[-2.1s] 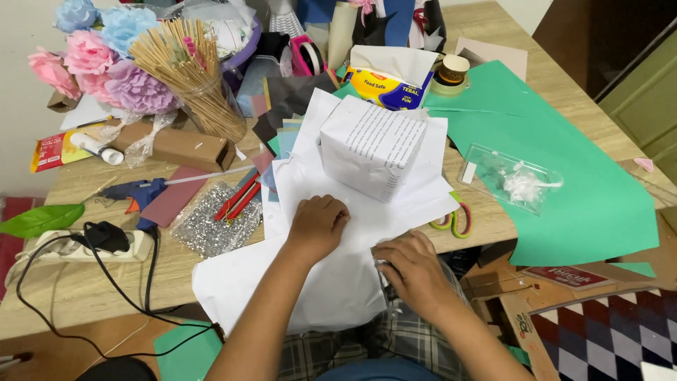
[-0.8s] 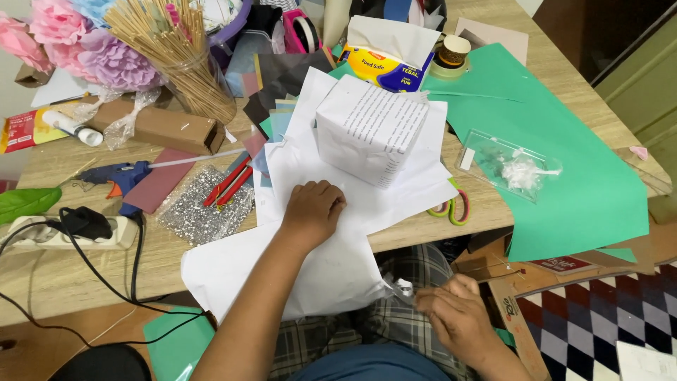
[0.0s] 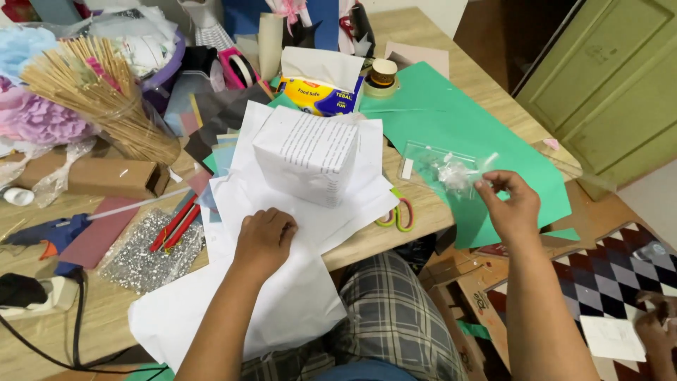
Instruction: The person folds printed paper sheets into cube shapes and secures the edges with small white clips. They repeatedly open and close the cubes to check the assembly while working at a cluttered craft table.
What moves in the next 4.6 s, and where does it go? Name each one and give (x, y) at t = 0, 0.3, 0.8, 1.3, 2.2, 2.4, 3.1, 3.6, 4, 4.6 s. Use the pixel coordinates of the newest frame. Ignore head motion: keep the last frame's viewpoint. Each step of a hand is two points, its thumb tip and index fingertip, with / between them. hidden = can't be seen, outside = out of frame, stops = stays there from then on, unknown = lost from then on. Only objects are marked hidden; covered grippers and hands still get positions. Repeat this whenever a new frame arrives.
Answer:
printed white paper sheet: (249, 307) (256, 300) (254, 298) (249, 299) (249, 301) (250, 300) (251, 305) (253, 303) (254, 303) (273, 278)
white tape backing strip: (484, 169) (459, 165) (456, 160) (460, 155) hidden hidden hidden hidden hidden hidden
white tape backing strip: hidden hidden hidden hidden hidden hidden hidden (362, 324) (364, 332) (370, 261)
left hand: (293, 227)/(291, 227) (293, 226)/(292, 226) (292, 225)/(292, 226) (290, 225)/(291, 225) (288, 225)/(289, 226) (289, 224)/(290, 226) (288, 224)/(288, 226) (286, 224)/(288, 227) (285, 223)/(287, 226) (215, 214)/(214, 213)
right hand: (480, 186)/(487, 180) (460, 169)/(460, 166) (455, 171)/(468, 152) (461, 165)/(469, 150) (347, 300)/(344, 278) (343, 296)/(339, 285) (348, 301)/(346, 300) (362, 320)/(362, 324) (378, 339)/(379, 346) (387, 270)/(385, 276)

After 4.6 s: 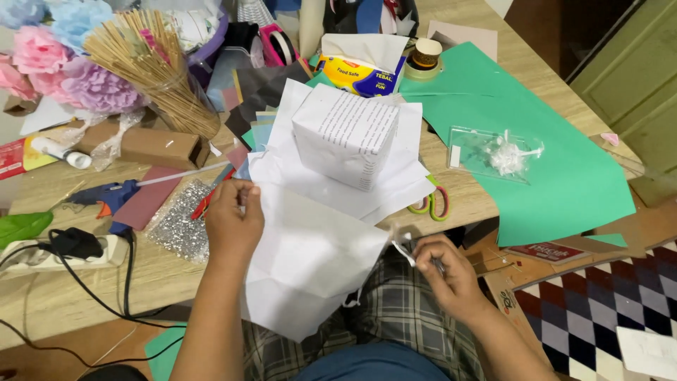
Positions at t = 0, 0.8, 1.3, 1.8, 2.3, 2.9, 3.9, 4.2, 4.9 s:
printed white paper sheet: (305, 259) (262, 284) (260, 286) (262, 285) (261, 287) (262, 287) (266, 285) (269, 287) (272, 293)
white tape backing strip: (403, 251) (329, 223) (337, 237) (352, 274) (335, 269) (339, 252) (339, 242) (338, 226) (334, 235)
left hand: (253, 193)/(252, 192) (306, 234)/(308, 213) (310, 234)/(308, 210) (310, 234)/(308, 209) (309, 235)/(307, 209) (316, 233)/(300, 201) (319, 236)/(310, 206) (315, 234)/(314, 211) (320, 228)/(320, 235)
right hand: (420, 261)/(417, 267) (333, 227)/(333, 227) (345, 249)/(343, 251) (361, 288)/(359, 285) (332, 274)/(352, 273) (335, 261)/(347, 248) (341, 245)/(349, 245) (334, 234)/(346, 225) (339, 238)/(350, 237)

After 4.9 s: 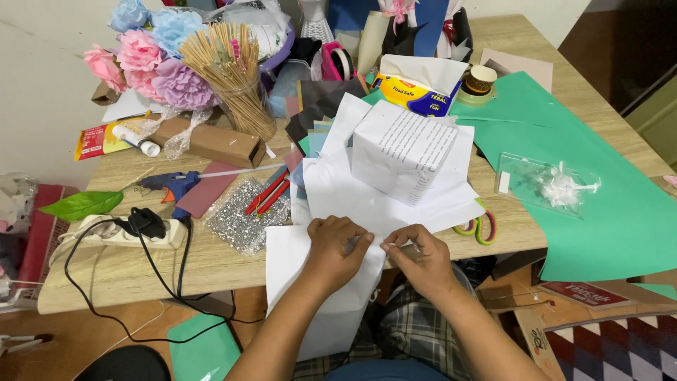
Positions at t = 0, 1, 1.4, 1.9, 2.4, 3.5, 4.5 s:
printed white paper sheet: (317, 291) (325, 282) (328, 277) (331, 286) (331, 281) (310, 254) (311, 243)
white tape backing strip: (382, 242) (564, 172) (557, 175) hidden hidden hidden hidden
left hand: (369, 234)/(367, 242) (351, 209)/(349, 219) (350, 207)/(349, 217) (348, 210)/(348, 221) (342, 212)/(341, 224) (361, 267)/(351, 236) (369, 272)/(348, 237)
right hand: (386, 246)/(397, 247) (558, 175)/(577, 167) (552, 185)/(570, 178) (524, 186)/(538, 180) (377, 295)/(378, 276) (384, 270)/(384, 263) (379, 250)/(372, 233)

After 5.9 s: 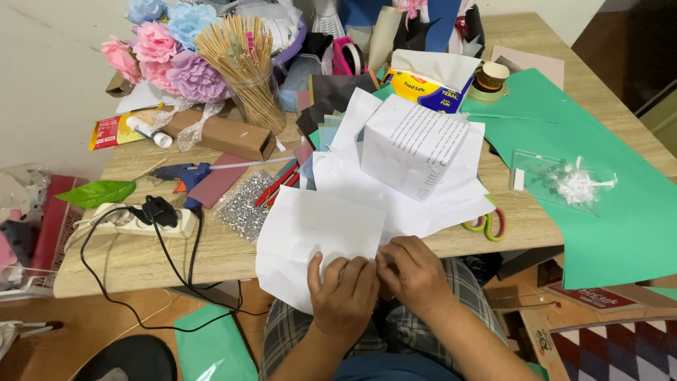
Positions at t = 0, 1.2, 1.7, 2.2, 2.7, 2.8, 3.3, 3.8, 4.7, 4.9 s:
left hand: (372, 260)/(371, 267) (369, 273)/(370, 279) (364, 276)/(366, 281) (359, 278)/(365, 281) (367, 279)/(367, 284) (365, 278)/(366, 283) (364, 279)/(368, 277) (368, 276)/(372, 280) (390, 292)/(368, 237) (388, 293)/(367, 237)
right hand: (380, 253)/(385, 252) (381, 260)/(382, 263) (373, 271)/(363, 262) (366, 266)/(365, 263) (372, 252)/(373, 253) (373, 252)/(373, 253) (364, 267)/(357, 250) (373, 247)/(370, 247) (383, 270)/(377, 271) (391, 279)/(385, 281)

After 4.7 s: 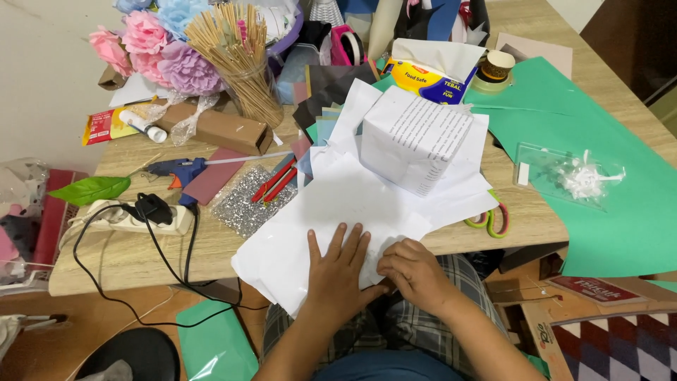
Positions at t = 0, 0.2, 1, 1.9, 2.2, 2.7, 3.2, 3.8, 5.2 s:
printed white paper sheet: (328, 233) (328, 233) (330, 234) (325, 232) (320, 240) (324, 235) (325, 232) (323, 233) (334, 187)
white tape backing strip: hidden hidden (421, 253) (515, 198) (586, 192) (563, 170) (576, 163) (577, 160) hidden
left hand: (390, 288)/(367, 233) (388, 289)/(366, 232) (378, 286)/(385, 242) (375, 286)/(383, 241) (376, 289)/(382, 241) (372, 286)/(383, 241) (371, 287)/(382, 241) (370, 280)/(375, 244) (265, 238)/(273, 217)
right hand: (383, 267)/(377, 268) (391, 276)/(385, 277) (432, 247)/(428, 253) (541, 195)/(537, 202) (642, 162)/(641, 164) (568, 168)/(566, 168) (581, 157)/(584, 158) (583, 148)/(579, 161) (438, 248)/(441, 236)

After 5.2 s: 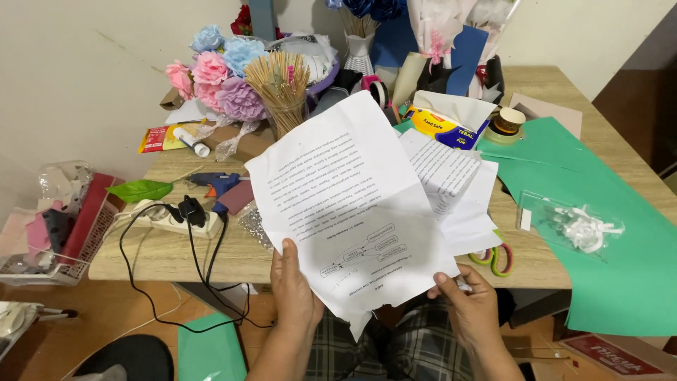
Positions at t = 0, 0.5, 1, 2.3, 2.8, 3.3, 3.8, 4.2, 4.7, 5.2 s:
printed white paper sheet: (349, 206) (333, 215) (320, 209) (326, 211) (305, 196) (368, 191) (347, 195) (324, 179) (564, 143) (397, 146)
printed paper cube: (442, 173) (442, 173) (442, 173) (442, 173) (430, 171) (473, 153) (474, 173) (453, 180) (463, 184) (472, 189)
left hand: (285, 241)/(294, 225) (272, 240)/(276, 226) (269, 237)/(270, 221) (273, 239)/(274, 221) (253, 235)/(260, 207) (320, 228)/(307, 213) (342, 229)/(335, 213) (295, 218)/(272, 192) (439, 168)/(453, 151) (385, 168)/(391, 155)
right hand: (439, 275)/(442, 265) (540, 244)/(526, 258) (543, 212)/(574, 193) (489, 221)/(492, 201) (431, 207)/(484, 152) (471, 190)/(522, 164) (475, 211)/(528, 182) (453, 219)/(501, 185) stops

